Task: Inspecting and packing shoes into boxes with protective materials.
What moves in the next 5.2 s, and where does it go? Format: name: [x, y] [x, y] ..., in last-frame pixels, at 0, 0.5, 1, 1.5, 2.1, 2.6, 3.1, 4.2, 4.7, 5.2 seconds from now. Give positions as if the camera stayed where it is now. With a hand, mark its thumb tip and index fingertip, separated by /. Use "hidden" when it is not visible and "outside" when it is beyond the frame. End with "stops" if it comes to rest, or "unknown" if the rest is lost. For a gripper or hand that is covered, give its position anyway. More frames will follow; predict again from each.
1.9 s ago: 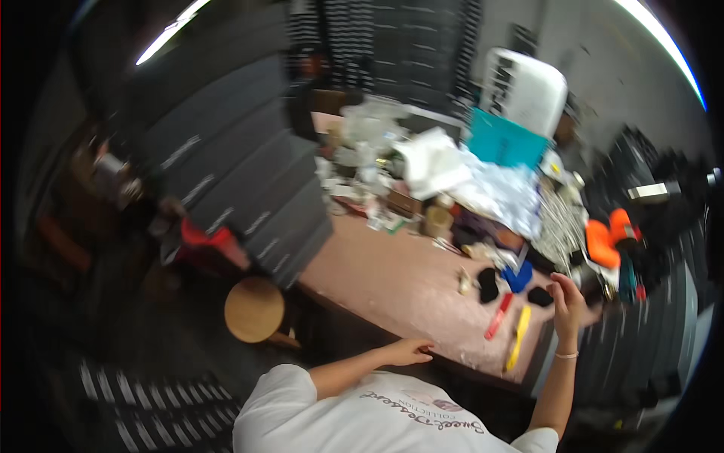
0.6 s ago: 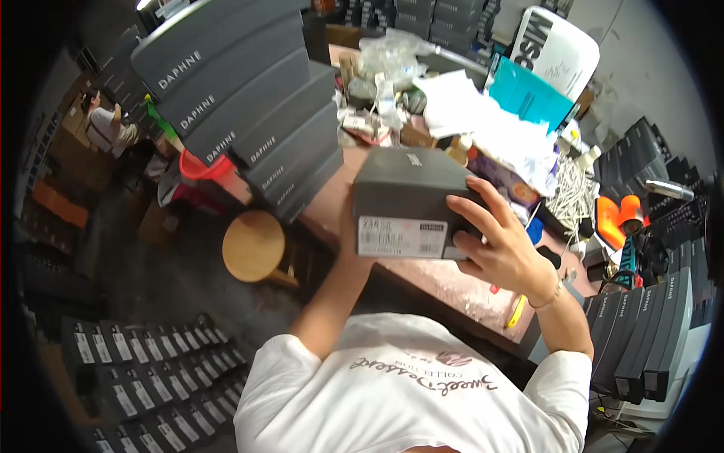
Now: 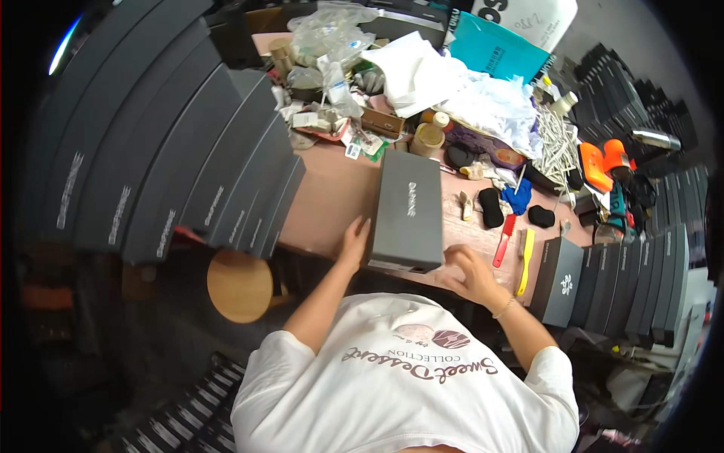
dark grey shoebox base: [405, 263] [411, 206] stops
dark grey shoebox lid: [408, 207] [405, 201] [333, 203] stops
black sandal with silver strap: hidden hidden [395, 226] [421, 210] [404, 240] [415, 248] [426, 248] [425, 236] [404, 241] [378, 259]
black peanut-shaped sponge: [490, 207] [490, 207] [490, 207] [490, 207] [490, 207] [490, 207] [490, 207] [481, 165] [409, 232] [394, 232]
left hand: [367, 218]/[366, 217] [372, 224]/[355, 200] [389, 226]/[390, 213] [408, 198]/[402, 169] [393, 224]/[400, 207] [403, 235]/[416, 219] [413, 245]/[406, 206] [436, 251]/[438, 253] [416, 260]/[418, 252] [395, 283]/[399, 272]
right hand: [439, 280]/[448, 264] [430, 236]/[431, 237] [400, 253]/[408, 233] [441, 253]/[435, 229] [438, 278]/[436, 222] [432, 248]/[435, 228] [443, 242]/[451, 223] [477, 180]/[483, 165] [413, 252]/[409, 245] [390, 244]/[390, 243]

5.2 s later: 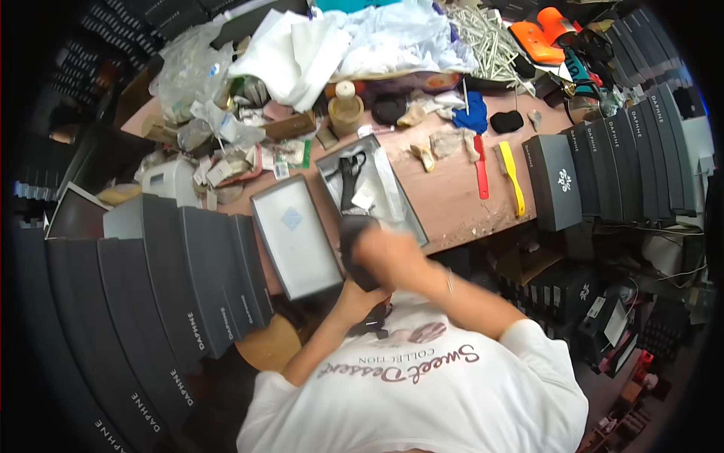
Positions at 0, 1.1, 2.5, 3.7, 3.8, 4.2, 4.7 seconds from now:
black sandal with silver strap: [362, 270] [313, 248] [286, 222] stops
black sandal with silver strap: [350, 187] [350, 187] [350, 187] [337, 200] [335, 201] [339, 210] [317, 227]
black peanut-shaped sponge: [360, 243] [342, 278] [409, 232] [385, 110] [380, 108] [352, 215] [342, 218]
left hand: [391, 286]/[389, 270] [292, 241]/[315, 227] [348, 191]/[335, 188] [313, 180]/[338, 173] [309, 182]/[334, 174] [313, 190]/[343, 185] [278, 195]/[317, 183]
right hand: [363, 256]/[363, 255] [374, 289]/[350, 279] [416, 239]/[408, 223] [391, 114]/[388, 102] [391, 119]/[386, 106] [359, 236]/[357, 231] [356, 269]/[358, 266]

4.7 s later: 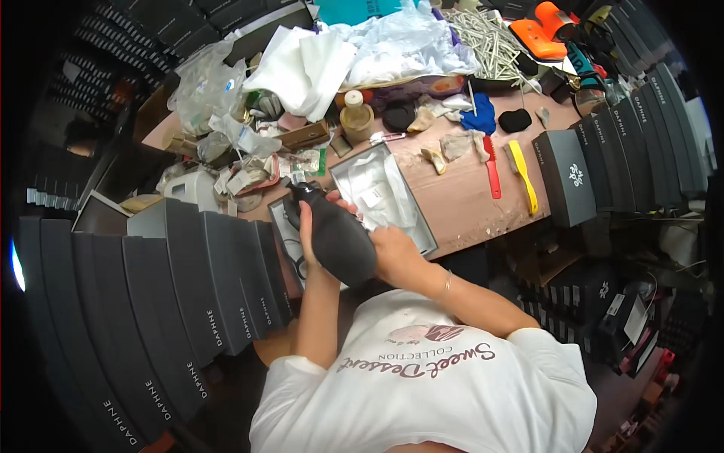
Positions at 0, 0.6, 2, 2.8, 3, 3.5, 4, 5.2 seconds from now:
black sandal with silver strap: [334, 232] [365, 267] [377, 291] [365, 288] [363, 284] [358, 282] [351, 240] [383, 225]
black peanut-shaped sponge: [357, 224] [343, 225] [376, 241] [369, 236] [382, 287] [390, 207] [373, 289] [430, 226]
left hand: [296, 203]/[332, 192] [335, 258]/[367, 223] [383, 308]/[404, 282] [367, 284]/[382, 276] [367, 272]/[378, 265] [344, 263]/[382, 279] [316, 217]/[360, 201] [310, 240]/[299, 235]
right hand: [371, 272]/[373, 269] [357, 252]/[350, 241] [401, 263]/[378, 255] [382, 269]/[367, 243] [409, 302]/[382, 291] [410, 219]/[392, 201] [396, 299]/[374, 290] [416, 246]/[419, 226]

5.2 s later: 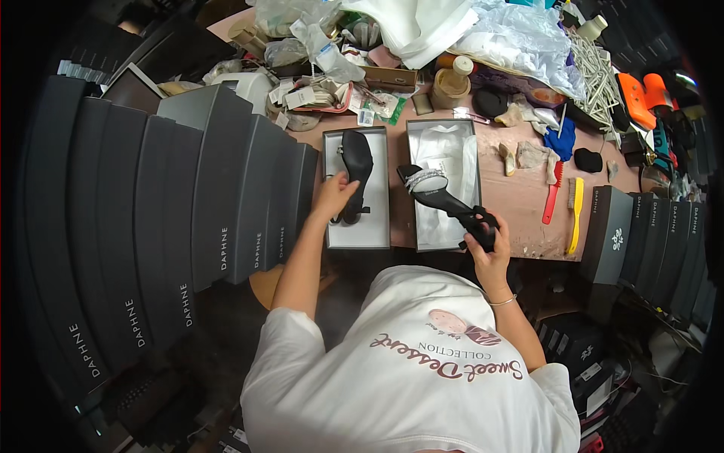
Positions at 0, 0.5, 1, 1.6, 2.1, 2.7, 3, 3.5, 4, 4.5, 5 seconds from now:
black sandal with silver strap: [356, 176] [381, 168] [356, 172] [352, 184] [394, 191] [411, 197] [409, 199] [412, 214] [365, 186] [352, 180] [352, 180]
black sandal with silver strap: [443, 202] [430, 195] [430, 195] [432, 194] [448, 194] [461, 198] [469, 198] [508, 216] [525, 185] [532, 201] [532, 201]
black peanut-shaped sponge: [484, 222] [468, 226] [500, 176] [496, 199] stops
white translucent shoe bag: [448, 170] [448, 170] [448, 170] [448, 170] [448, 170] [448, 170] [448, 170] [448, 170] [448, 170] [447, 186] [448, 174]
left hand: [353, 184]/[342, 174] [380, 169]/[391, 165] [358, 184]/[354, 165] [334, 190]/[334, 188] [387, 216]/[391, 210] [397, 224]/[412, 215] [396, 211]/[413, 216] [415, 233]/[412, 242] [353, 197]/[370, 202] [424, 192]/[426, 182] [410, 181]/[405, 162]
right hand: [466, 237]/[478, 218] [469, 240]/[481, 211] [482, 196]/[491, 171] [440, 212]/[446, 193] [455, 220]/[465, 199] [479, 218]/[465, 204] [465, 223]/[461, 209] [516, 241]/[484, 225] [509, 193]/[528, 174] [428, 234]/[428, 221] [480, 179]/[475, 154]

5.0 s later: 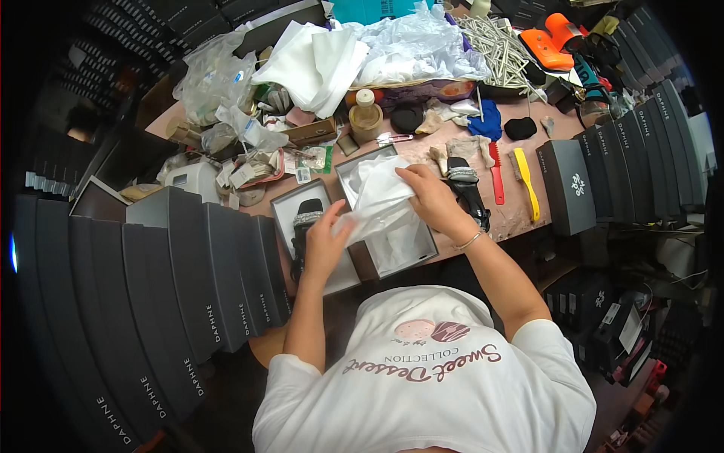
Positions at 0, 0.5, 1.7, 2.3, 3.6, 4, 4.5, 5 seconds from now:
black sandal with silver strap: [467, 190] [464, 187] [451, 193] [485, 187] hidden hidden hidden hidden
white translucent shoe bag: [379, 200] [380, 221] [460, 209] [482, 188] stops
white translucent shoe bag: [398, 240] [398, 240] [398, 240] [392, 207] [351, 279] [348, 318] [338, 330] [343, 344]
left hand: [351, 220]/[341, 205] [335, 211]/[341, 199] [478, 311]/[503, 295] [383, 206]/[388, 198] [347, 232]/[351, 221] [347, 282]/[349, 272] [340, 332]/[333, 318] [333, 351]/[330, 336]
right hand: [412, 193]/[400, 173] [465, 217]/[472, 183] [442, 202]/[434, 189] [462, 240]/[460, 234] [365, 325]/[359, 322] [355, 288]/[354, 278] [343, 310]/[338, 306] [296, 270]/[298, 227]

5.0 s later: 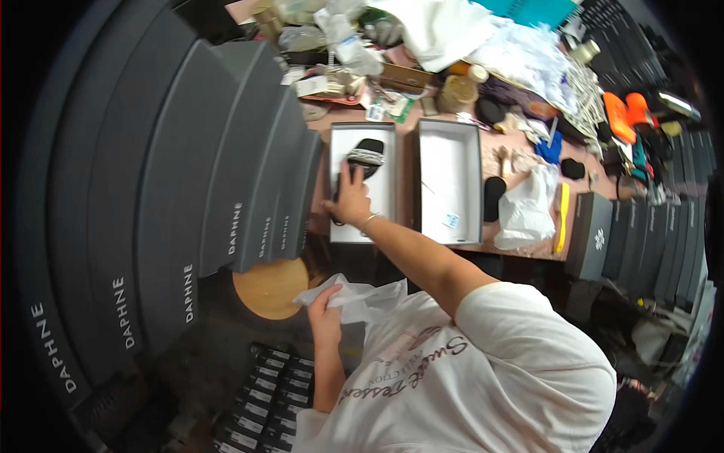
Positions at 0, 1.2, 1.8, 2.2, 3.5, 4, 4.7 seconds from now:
black sandal with silver strap: [359, 172] [501, 236] [464, 214] [464, 183] [519, 253] [495, 266] [444, 201]
white translucent shoe bag: [356, 299] [427, 166] [423, 165] [482, 179] [528, 250] [506, 262] [453, 197]
left hand: [336, 303]/[339, 286] [429, 148]/[429, 141] [445, 182]/[450, 169] [510, 252]/[532, 244] [474, 283]/[484, 264] [432, 191]/[445, 182] [450, 197]/[455, 192]
right hand: [326, 204]/[347, 161] [535, 261]/[500, 222] [493, 217]/[466, 198] [471, 185]/[456, 172] [524, 253]/[524, 238] [497, 268]/[482, 259] [457, 254]/[461, 236]

